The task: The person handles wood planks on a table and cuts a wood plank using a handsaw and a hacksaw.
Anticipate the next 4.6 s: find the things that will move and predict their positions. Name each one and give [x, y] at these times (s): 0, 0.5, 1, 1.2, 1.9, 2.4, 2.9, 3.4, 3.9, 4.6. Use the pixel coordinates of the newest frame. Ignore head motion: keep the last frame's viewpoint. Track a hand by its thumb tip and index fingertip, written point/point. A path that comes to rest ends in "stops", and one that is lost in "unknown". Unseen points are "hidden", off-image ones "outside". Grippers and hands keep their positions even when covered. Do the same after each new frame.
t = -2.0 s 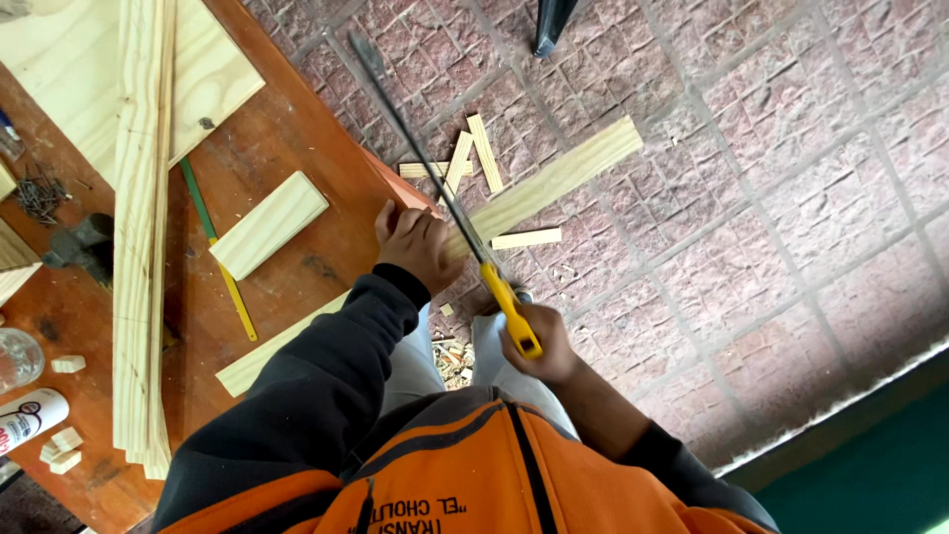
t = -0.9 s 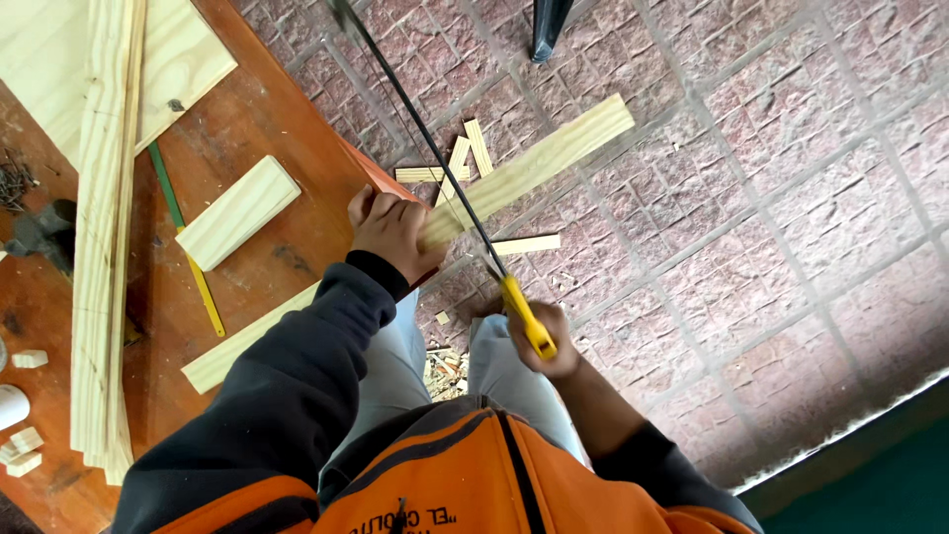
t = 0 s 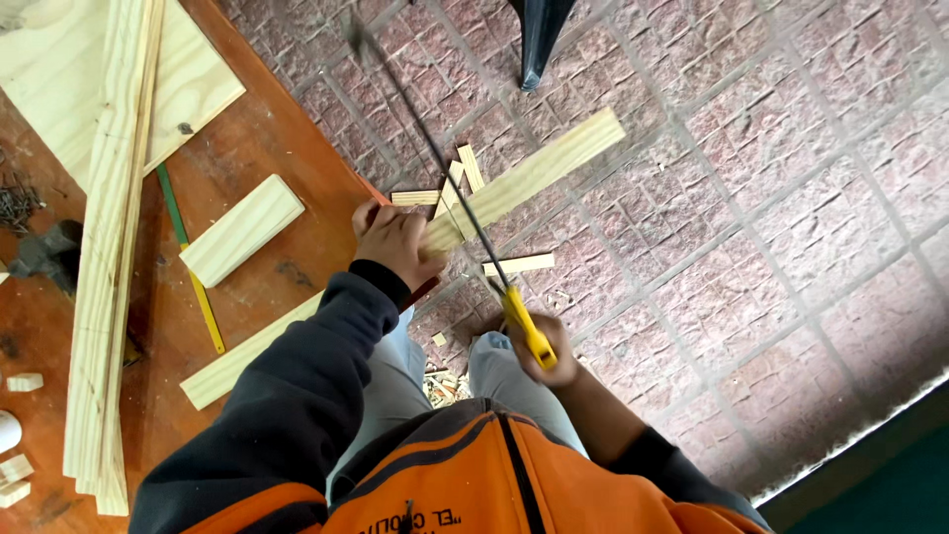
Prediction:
hacksaw with yellow handle: [474, 223] [497, 267] [478, 208] [484, 246] [443, 175] [445, 198] [420, 179] [390, 143] [471, 211] [516, 263]
long narrow pine plank: [436, 239] [433, 241] [437, 240] [435, 242] [434, 235] [437, 236] [435, 237] [438, 242] [435, 233] [331, 314]
right hand: [514, 348]/[519, 354] [531, 378]/[538, 382] [501, 330]/[512, 343] [528, 359]/[535, 375] [465, 271]/[480, 287] [490, 295]/[512, 260] [458, 248]/[470, 212] [405, 182]/[412, 160] [534, 293]/[531, 246] [527, 285]/[530, 278]

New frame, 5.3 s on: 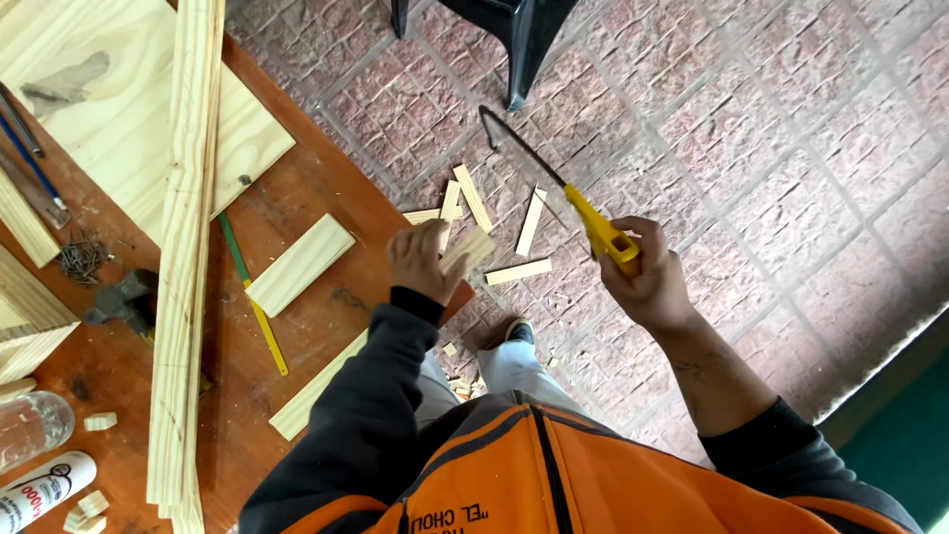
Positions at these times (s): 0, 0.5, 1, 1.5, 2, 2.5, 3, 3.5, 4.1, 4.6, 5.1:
hacksaw with yellow handle: [571, 199] [594, 218] [593, 244] [660, 240] [700, 250] [562, 259] [510, 271] [503, 286] [509, 281] stops
long narrow pine plank: [389, 328] [391, 322] [386, 324] [436, 272] [470, 240] [490, 228] [484, 238] [484, 238] [495, 231] stops
left hand: [469, 257]/[447, 225] [312, 361]/[287, 346] [359, 380]/[324, 354] [413, 321]/[386, 293] [441, 277]/[419, 255] [453, 280]/[434, 255] [450, 294]/[431, 268] [448, 299]/[431, 280] [449, 291]/[448, 254] [469, 286]/[454, 249] [467, 285]/[452, 250]
right hand: [601, 261]/[613, 225] [639, 281]/[649, 247] [648, 312]/[657, 274] [711, 318]/[721, 273] [734, 376]/[729, 391] [593, 342]/[605, 359] [554, 354]/[569, 369] [553, 370]/[566, 385] [561, 374]/[573, 386] stops

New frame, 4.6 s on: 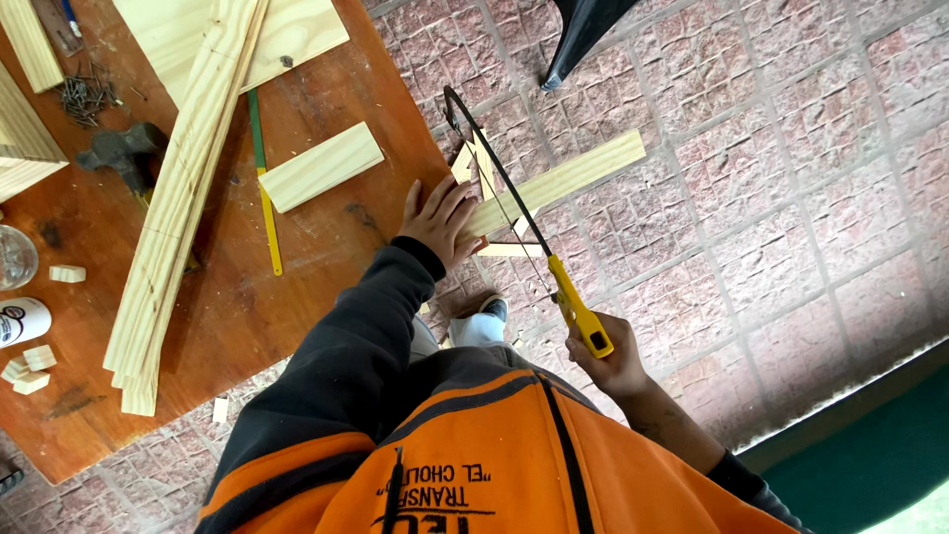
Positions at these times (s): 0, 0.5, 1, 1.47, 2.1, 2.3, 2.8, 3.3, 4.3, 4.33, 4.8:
hacksaw with yellow handle: [540, 240] [534, 243] [534, 246] [532, 230] [529, 228] [527, 228] [531, 230] [511, 184] [489, 130] [497, 135] [491, 154]
right hand: [564, 339]/[570, 353] [562, 343]/[568, 355] [566, 342]/[571, 352] [560, 326]/[563, 340] [557, 324]/[563, 338] [558, 321]/[563, 336] [565, 328]/[569, 346] [529, 280]/[536, 297] [505, 214]/[511, 235] [513, 225]/[518, 248] [513, 250]/[520, 265]

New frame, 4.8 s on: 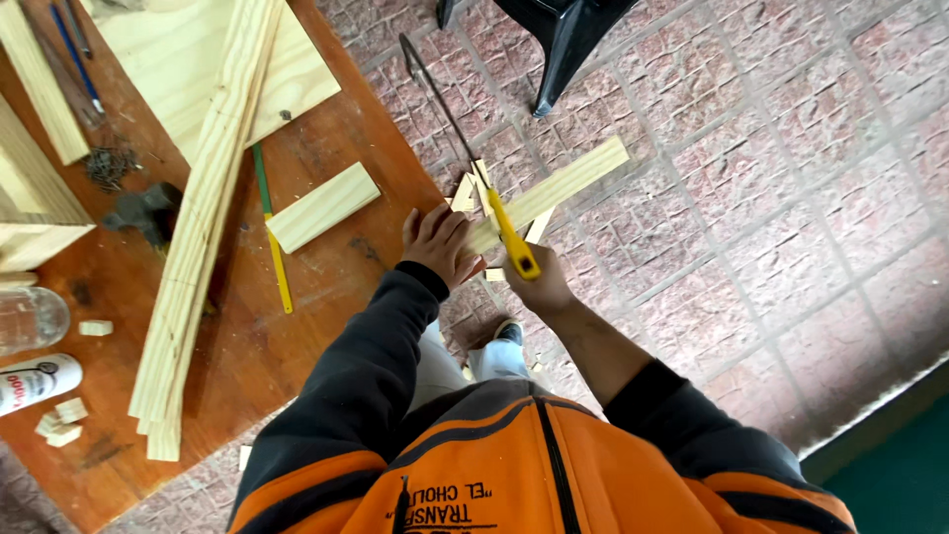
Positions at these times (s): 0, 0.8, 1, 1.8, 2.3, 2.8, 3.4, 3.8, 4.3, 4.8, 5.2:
hacksaw with yellow handle: [480, 178] [507, 201] [504, 210] [518, 210] [518, 223] [502, 201] [519, 219] [514, 220] [525, 235] [509, 219] [539, 254]
right hand: [510, 267]/[519, 281] [532, 287]/[538, 304] [531, 303]/[539, 315] [534, 300]/[540, 318] [536, 316]/[540, 328] [527, 297]/[534, 309] [533, 309]/[539, 321] [534, 310]/[541, 323] [538, 318]/[543, 333] [533, 312]/[538, 319] [561, 341]/[566, 359]

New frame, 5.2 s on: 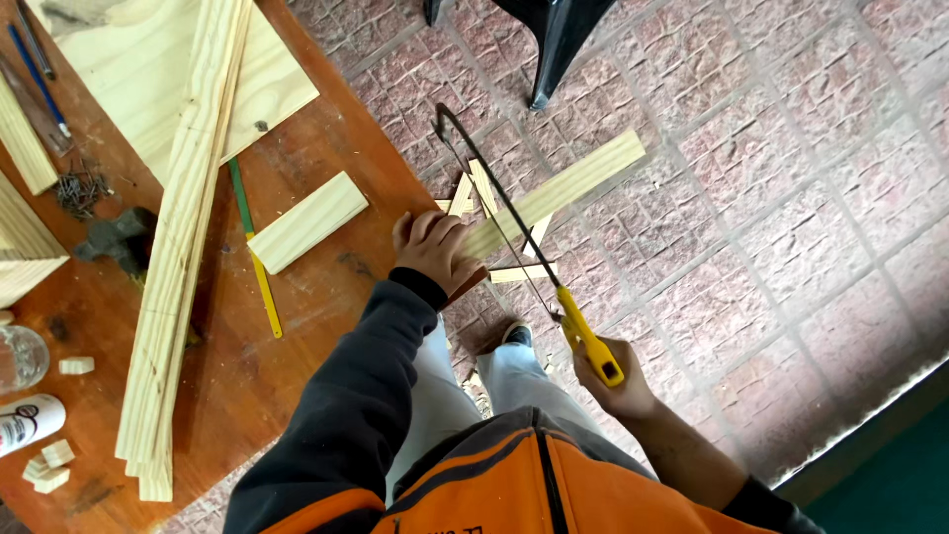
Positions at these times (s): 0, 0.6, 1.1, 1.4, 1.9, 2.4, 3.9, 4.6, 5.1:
hacksaw with yellow handle: [543, 264] [476, 169] [536, 237] [478, 165] [496, 183] [538, 245] [450, 151] [499, 177] [548, 236]
right hand: [573, 358]/[579, 377] [519, 228]/[524, 246] [597, 330]/[605, 281] [512, 232]/[521, 205] [536, 259]/[542, 229] [596, 331]/[597, 295] [480, 220]/[466, 200] [531, 236]/[525, 218] [603, 315]/[585, 288]

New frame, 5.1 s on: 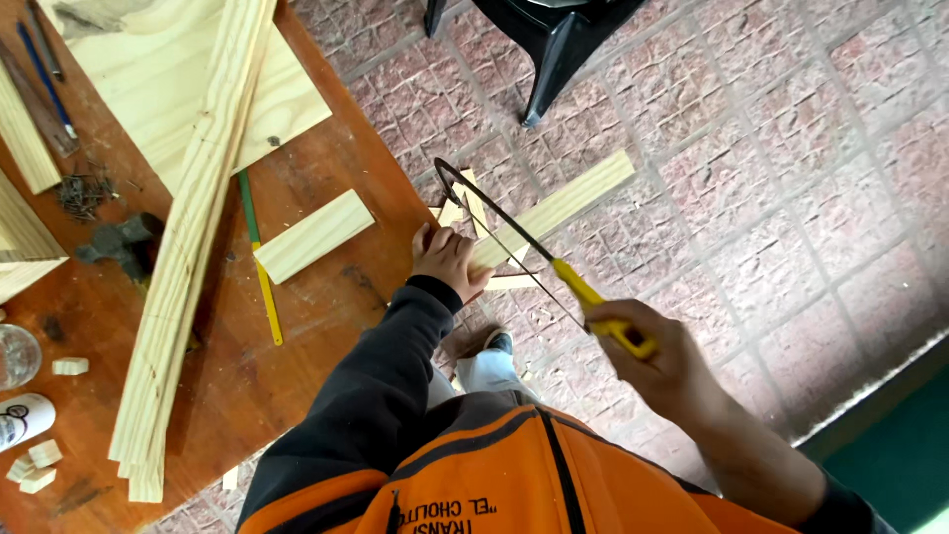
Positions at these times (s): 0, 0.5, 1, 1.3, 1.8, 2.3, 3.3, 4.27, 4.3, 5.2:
hacksaw with yellow handle: [552, 264] [543, 260] [536, 263] [543, 276] [549, 288] [550, 302] [582, 277] [553, 294] [556, 292] [518, 218]
right hand: [598, 339]/[583, 313] [586, 344]/[578, 326] [583, 348]/[572, 336] [588, 360]/[576, 349] [594, 377]/[583, 369] [601, 395]/[587, 387] [642, 360]/[639, 340] [600, 382]/[589, 367] [603, 381]/[592, 368] [552, 302]/[554, 266]

